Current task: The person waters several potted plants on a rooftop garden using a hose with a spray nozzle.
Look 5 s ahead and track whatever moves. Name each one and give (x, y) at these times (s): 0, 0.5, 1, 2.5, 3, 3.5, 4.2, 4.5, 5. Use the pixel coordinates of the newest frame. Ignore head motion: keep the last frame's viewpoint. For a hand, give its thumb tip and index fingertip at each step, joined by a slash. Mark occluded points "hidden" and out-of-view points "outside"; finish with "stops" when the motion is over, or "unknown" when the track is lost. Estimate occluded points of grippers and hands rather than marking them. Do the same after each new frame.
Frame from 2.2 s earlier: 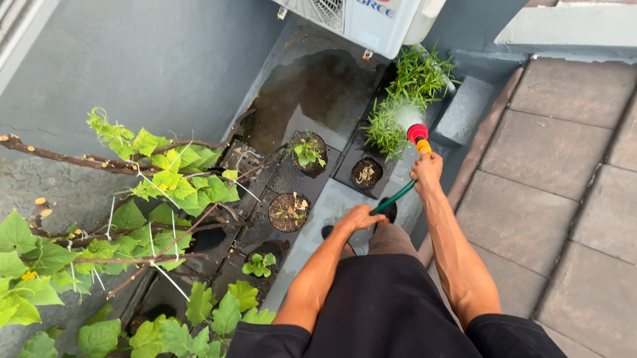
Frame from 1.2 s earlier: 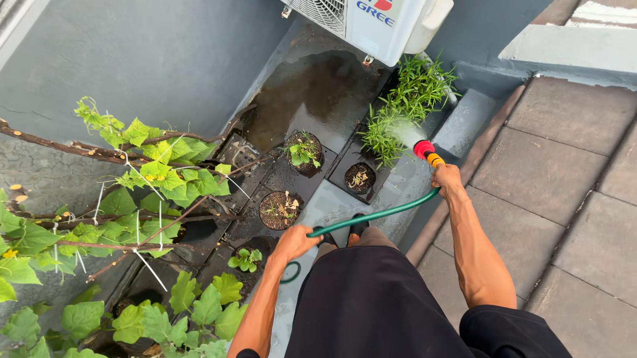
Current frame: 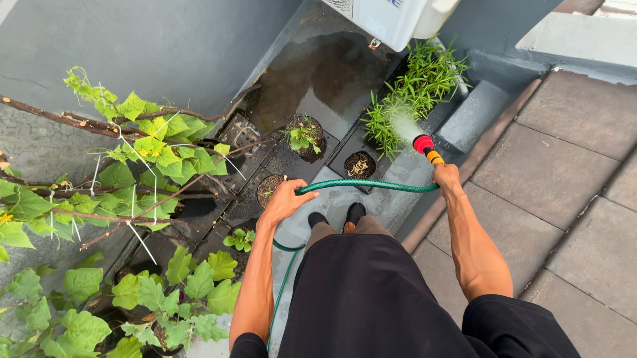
red and orange spray nozzle: (428, 149) (425, 152) (423, 155) (449, 142) (447, 138) (432, 148) (440, 151) (450, 141) (441, 139)
green garden hose: (362, 183) (364, 176) (367, 172) (385, 173) (392, 171) stops
left hand: (317, 195)/(308, 197) (320, 183)/(307, 186) (325, 179)/(314, 183) (347, 177)/(335, 182) (352, 177)/(339, 182) (351, 177)/(339, 183) (356, 174)/(342, 178) (358, 173)/(345, 178) (352, 174)/(339, 179)
right hand: (436, 162)/(434, 171) (434, 166)/(432, 177) (432, 167)/(430, 175) (457, 154)/(454, 166) (455, 150)/(454, 165) (447, 158)/(447, 168) (450, 160)/(450, 173) (457, 155)/(456, 167) (451, 150)/(449, 160)

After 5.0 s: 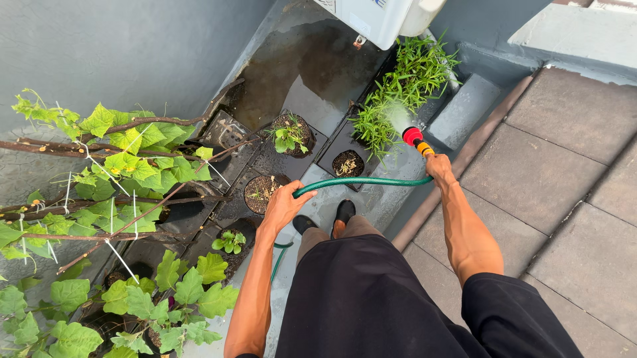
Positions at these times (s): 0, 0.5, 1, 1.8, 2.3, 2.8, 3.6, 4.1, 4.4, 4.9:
red and orange spray nozzle: (417, 141) (433, 132) (444, 118) (452, 107) (436, 113) (390, 170) (372, 194) (367, 203) stops
green garden hose: (362, 180) (370, 178) (376, 170) (380, 169) (370, 172) (348, 215) (311, 236) (298, 246) (296, 247) (302, 244)
left hand: (315, 194)/(303, 198) (323, 192)/(313, 197) (327, 189)/(316, 194) (331, 190)/(319, 196) (317, 193)/(305, 200) (293, 242)/(281, 248) (248, 271)/(242, 271) (230, 281)/(224, 280) (227, 282)/(220, 282) (236, 277)/(228, 278)
right hand: (427, 153)/(425, 163) (441, 146)/(440, 153) (451, 133)/(449, 141) (460, 120)/(460, 128) (443, 128)/(442, 134) (403, 175)/(410, 189) (384, 200)/(388, 216) (375, 213)/(378, 225) stops

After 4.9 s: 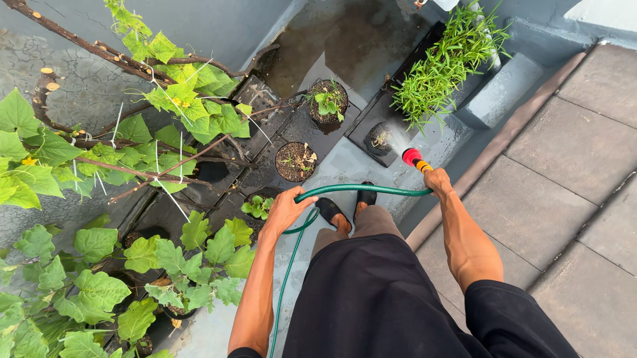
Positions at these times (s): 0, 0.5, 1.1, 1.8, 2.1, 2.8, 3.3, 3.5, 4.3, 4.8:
green garden hose: (362, 188) (368, 185) (371, 186) (371, 186) (371, 187) (369, 188) (365, 190) (362, 190) (352, 191) (347, 188)
left hand: (315, 199)/(304, 202) (326, 197)/(313, 200) (328, 198)/(316, 202) (331, 199)/(317, 205) (330, 199)/(317, 205) (326, 201)/(314, 207) (322, 204)/(309, 210) (318, 205)/(307, 209) (304, 203)/(294, 207) (299, 199)/(288, 205)
right hand: (426, 169)/(428, 182) (428, 166)/(431, 180) (428, 165)/(432, 179) (433, 165)/(436, 178) (433, 166)/(436, 179) (431, 167)/(434, 178) (430, 165)/(433, 176) (428, 165)/(432, 176) (421, 169)/(423, 181) (413, 164)/(415, 176)

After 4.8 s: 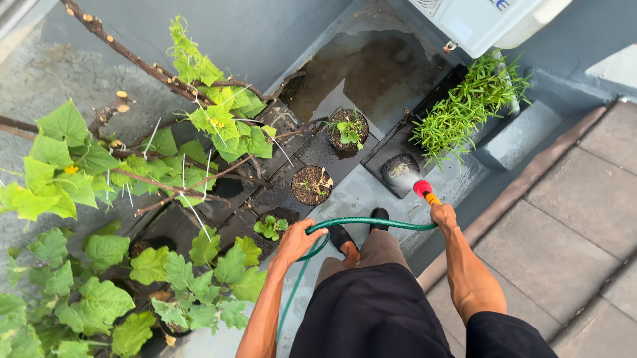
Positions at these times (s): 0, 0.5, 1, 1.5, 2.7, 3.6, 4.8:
red and orange spray nozzle: (426, 192) (406, 146) (394, 131) (389, 124) (394, 127) (390, 141) (347, 170)
green garden hose: (368, 221) (375, 197) (381, 183) (379, 178) (382, 181) (364, 197) (296, 217)
left hand: (326, 231)/(314, 234) (339, 216)/(328, 227) (359, 205)/(351, 215) (364, 199)/(356, 211) (366, 200)/(358, 210) (337, 221)/(327, 232) (262, 242)/(257, 257)
right hand: (434, 201)/(434, 214) (418, 155)/(419, 164) (406, 135)/(410, 144) (402, 128)/(408, 137) (407, 133)/(411, 140) (400, 150)/(402, 157) (350, 183)/(346, 186)

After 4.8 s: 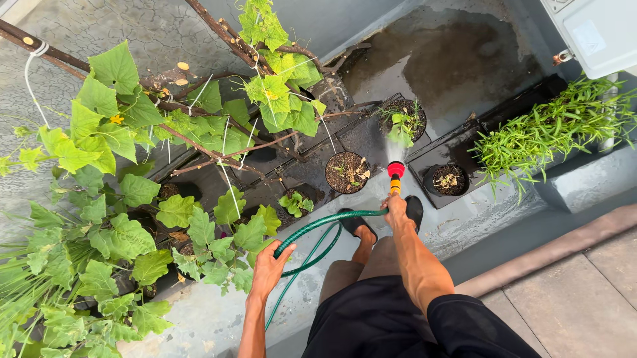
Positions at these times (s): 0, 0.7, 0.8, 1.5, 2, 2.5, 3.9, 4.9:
red and orange spray nozzle: (395, 177) (430, 169) (439, 164) (445, 120) (446, 156) (404, 166) (403, 162) (414, 168)
green garden hose: (330, 219) (367, 216) (379, 215) (415, 182) (392, 191) (352, 193) (346, 182) (362, 190)
left hand: (294, 247)/(285, 259) (332, 240)/(321, 249) (346, 239)/(334, 246) (391, 207)/(381, 216) (365, 203)/(355, 211) (326, 202)/(322, 211) (330, 187)/(326, 192) (347, 191)/(341, 194)
right hand: (394, 192)/(388, 194) (434, 180)/(429, 186) (444, 174)/(440, 182) (457, 130)/(460, 143) (447, 167)/(442, 172) (402, 181)/(398, 183) (400, 174)/(393, 175) (412, 182)/(407, 183)

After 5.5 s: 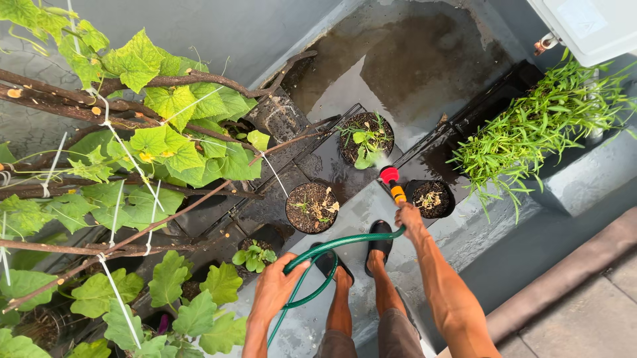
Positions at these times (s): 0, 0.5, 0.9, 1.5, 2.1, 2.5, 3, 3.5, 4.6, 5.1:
red and orange spray nozzle: (393, 183) (398, 158) (397, 138) (384, 128) (397, 139) (401, 150) (398, 146) (402, 153) (365, 187) (344, 221)
green garden hose: (342, 241) (365, 223) (381, 210) (375, 195) (377, 201) (375, 212) (372, 219) (371, 228) (317, 268) (320, 292)
left hand: (306, 264)/(300, 266) (333, 246)/(327, 250) (347, 238)/(341, 241) (341, 225)/(336, 233) (343, 221)/(333, 224) (342, 229)/(333, 232) (339, 244)/(332, 248) (330, 258)/(325, 260) (268, 312)/(262, 318) (273, 342)/(268, 353)
right hand: (400, 201)/(396, 205) (411, 167)/(411, 174) (413, 144)/(418, 146) (401, 129)/(408, 131) (414, 146)/(418, 148) (417, 161)/(423, 161) (412, 158)/(418, 157) (416, 164)/(423, 164) (376, 202)/(372, 208) (360, 226)/(362, 233)

